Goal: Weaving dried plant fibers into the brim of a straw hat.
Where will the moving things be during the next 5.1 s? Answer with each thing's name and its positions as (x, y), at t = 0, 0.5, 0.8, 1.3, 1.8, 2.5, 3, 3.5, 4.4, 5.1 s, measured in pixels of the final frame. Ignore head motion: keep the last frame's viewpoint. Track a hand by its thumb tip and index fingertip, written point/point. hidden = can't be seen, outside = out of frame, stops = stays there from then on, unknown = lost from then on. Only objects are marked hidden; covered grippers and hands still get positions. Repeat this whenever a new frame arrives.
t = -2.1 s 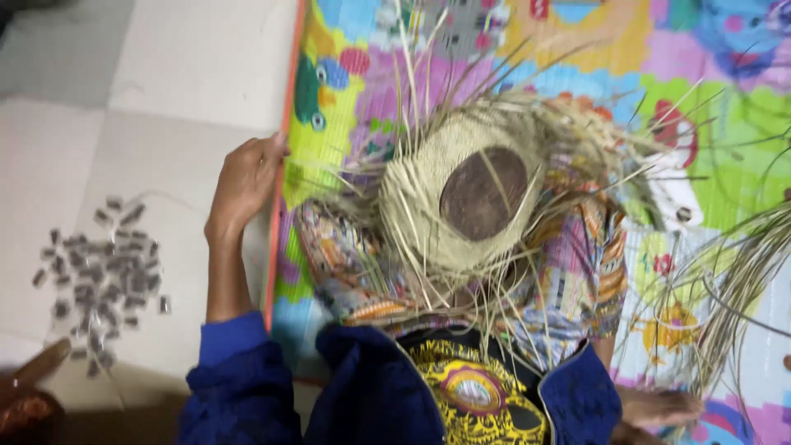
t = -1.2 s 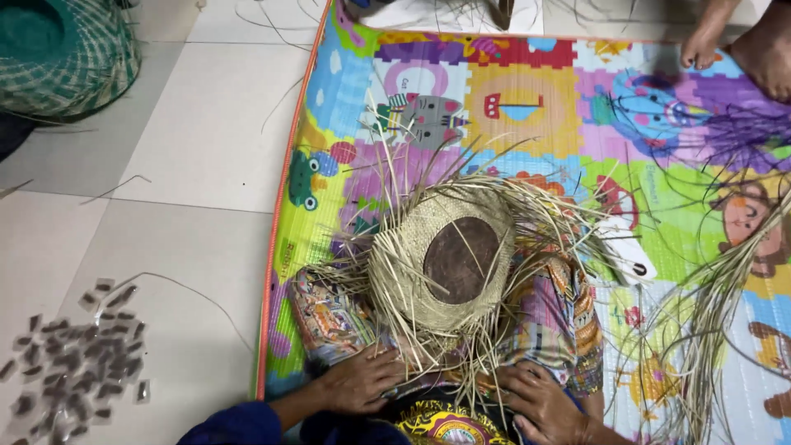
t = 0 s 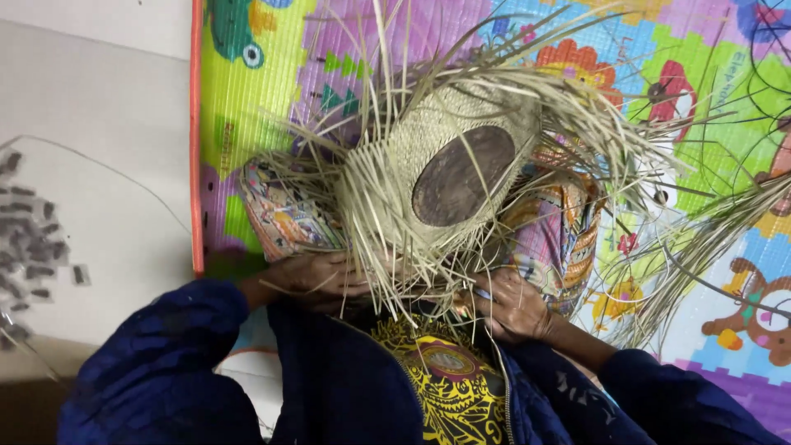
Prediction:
left hand: (350, 284)/(368, 283) (363, 291)/(382, 279) (365, 245)/(376, 245) (363, 290)/(383, 275) (365, 291)/(382, 275) (368, 290)/(384, 272) (367, 283)/(388, 266) (369, 284)/(385, 269) (385, 281)/(382, 259) (386, 269)/(414, 254)
right hand: (484, 317)/(464, 294) (487, 317)/(470, 296) (490, 313)/(468, 290) (492, 310)/(467, 286) (495, 311)/(469, 286) (496, 308)/(470, 284) (491, 308)/(467, 284) (493, 307)/(469, 284) (491, 304)/(470, 281) (479, 291)/(468, 272)

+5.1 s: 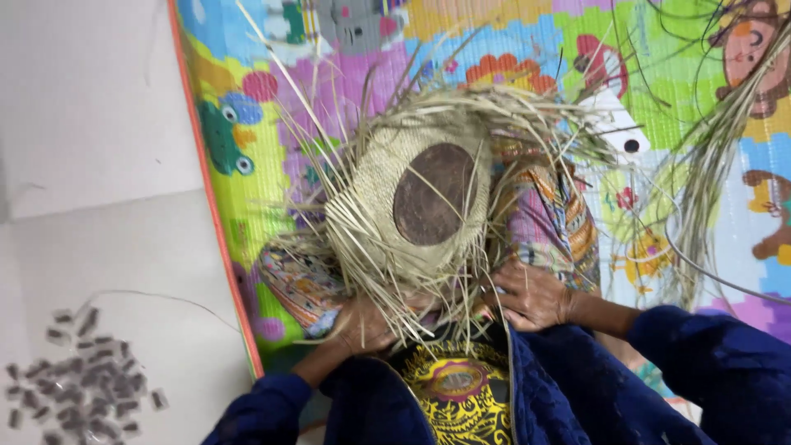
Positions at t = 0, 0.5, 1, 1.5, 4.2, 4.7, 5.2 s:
unfinished straw hat on wooden form: (418, 192) (418, 192) (418, 192) (418, 192) (418, 192) (457, 203) (420, 204)
left hand: (409, 324)/(428, 301) (386, 313)/(413, 287) (392, 302)/(398, 274) (375, 319)/(381, 294) (471, 313)/(473, 292) (526, 268)/(513, 226) (503, 317)/(507, 278)
right hand: (505, 314)/(490, 299) (488, 295)/(471, 283) (497, 283)/(476, 264) (524, 237)/(524, 225) (758, 416)/(777, 382) (539, 260)/(542, 243) (480, 185)/(474, 173)

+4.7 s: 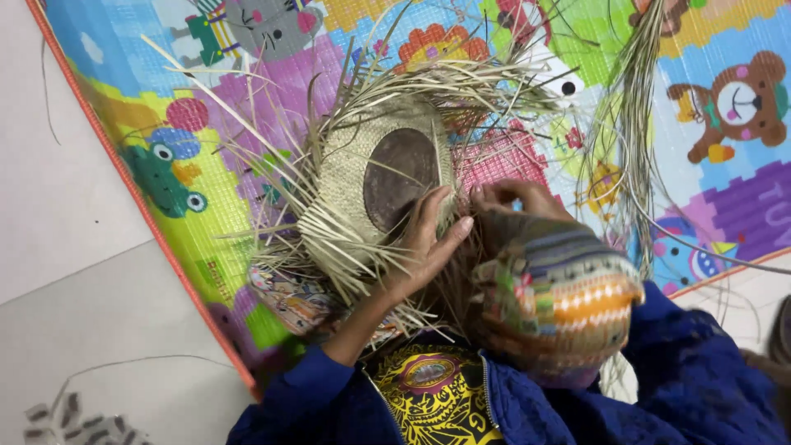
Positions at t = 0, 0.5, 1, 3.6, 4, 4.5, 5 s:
unfinished straw hat on wooden form: (384, 180) (360, 182) (374, 173) (359, 182) (359, 182) (359, 182) (368, 185)
left hand: (469, 225)/(450, 186) (467, 273)/(463, 236) (456, 269)/(472, 257) unknown
right hand: (489, 209)/(490, 191) (414, 152)/(403, 141) (448, 159)/(440, 148) (438, 256)/(439, 247) (436, 223)/(428, 201) (344, 200)/(316, 191) (344, 271)/(311, 275)

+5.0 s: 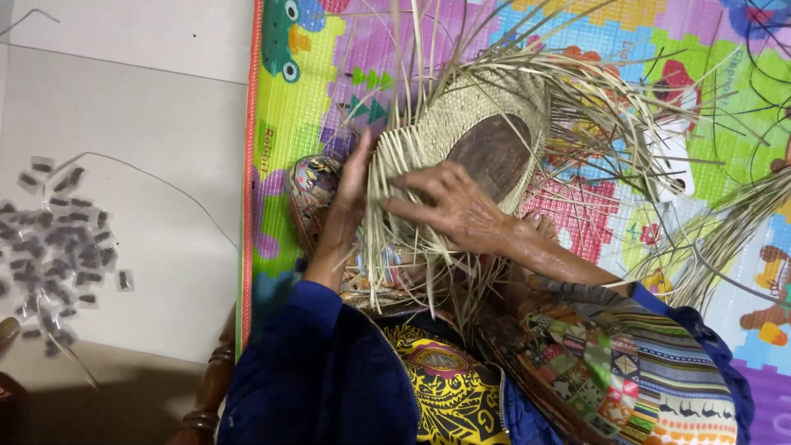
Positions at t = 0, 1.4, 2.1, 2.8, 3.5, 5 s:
unfinished straw hat on wooden form: (465, 157) (476, 156) (468, 140) (463, 152) (469, 152) (489, 138)
left hand: (359, 129)/(378, 125) (344, 119)/(354, 103) (408, 100)/(384, 118) (409, 108)/(388, 100) (418, 116)/(382, 121) (413, 112)/(397, 139)
right hand: (409, 215)/(383, 199) (411, 233)/(390, 230) (463, 237)/(442, 223) (384, 233)/(382, 245) (423, 279)/(435, 277) (413, 241)/(407, 230)

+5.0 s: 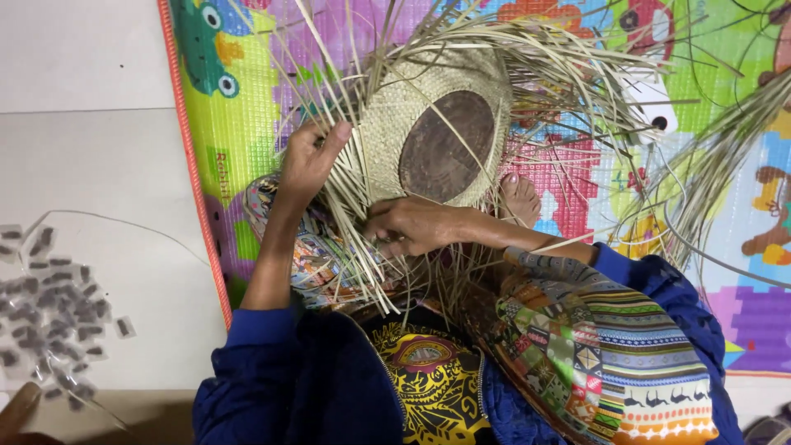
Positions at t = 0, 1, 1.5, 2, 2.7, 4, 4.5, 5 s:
unfinished straw hat on wooden form: (431, 140) (437, 119) stops
single dried fiber strand: hidden (656, 192) (631, 222) (623, 227) (505, 154) (509, 85) (426, 53) (506, 78)
left hand: (346, 131)/(338, 160) (286, 175)/(280, 187) (281, 183)/(276, 185) (276, 180)/(271, 184) (169, 116)/(163, 109) (388, 176)/(386, 174) (335, 109)/(338, 102) (350, 151)/(372, 141)
right hand: (382, 255)/(375, 244) (641, 225)/(639, 229) (608, 239)/(610, 242) (619, 232)/(621, 230) (495, 182)/(492, 178) outside outside (396, 154)/(375, 131)

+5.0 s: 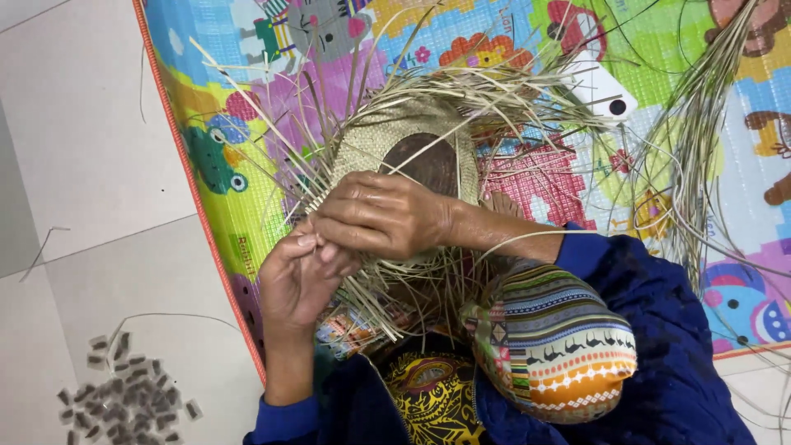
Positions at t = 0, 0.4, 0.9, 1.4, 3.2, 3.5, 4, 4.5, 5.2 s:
single dried fiber strand: (414, 155) (337, 200) (308, 194) (401, 179) (397, 128) (302, 161) (316, 116) (408, 85) (327, 193)
left hand: (311, 239)/(325, 228) (310, 267)/(317, 268) unknown
right hand: (332, 239)/(314, 225) (350, 178)/(346, 176) (368, 151)/(371, 151) (407, 123)/(409, 123) (398, 97)/(393, 95) (338, 163)/(310, 147) (495, 27)/(481, 29) unknown

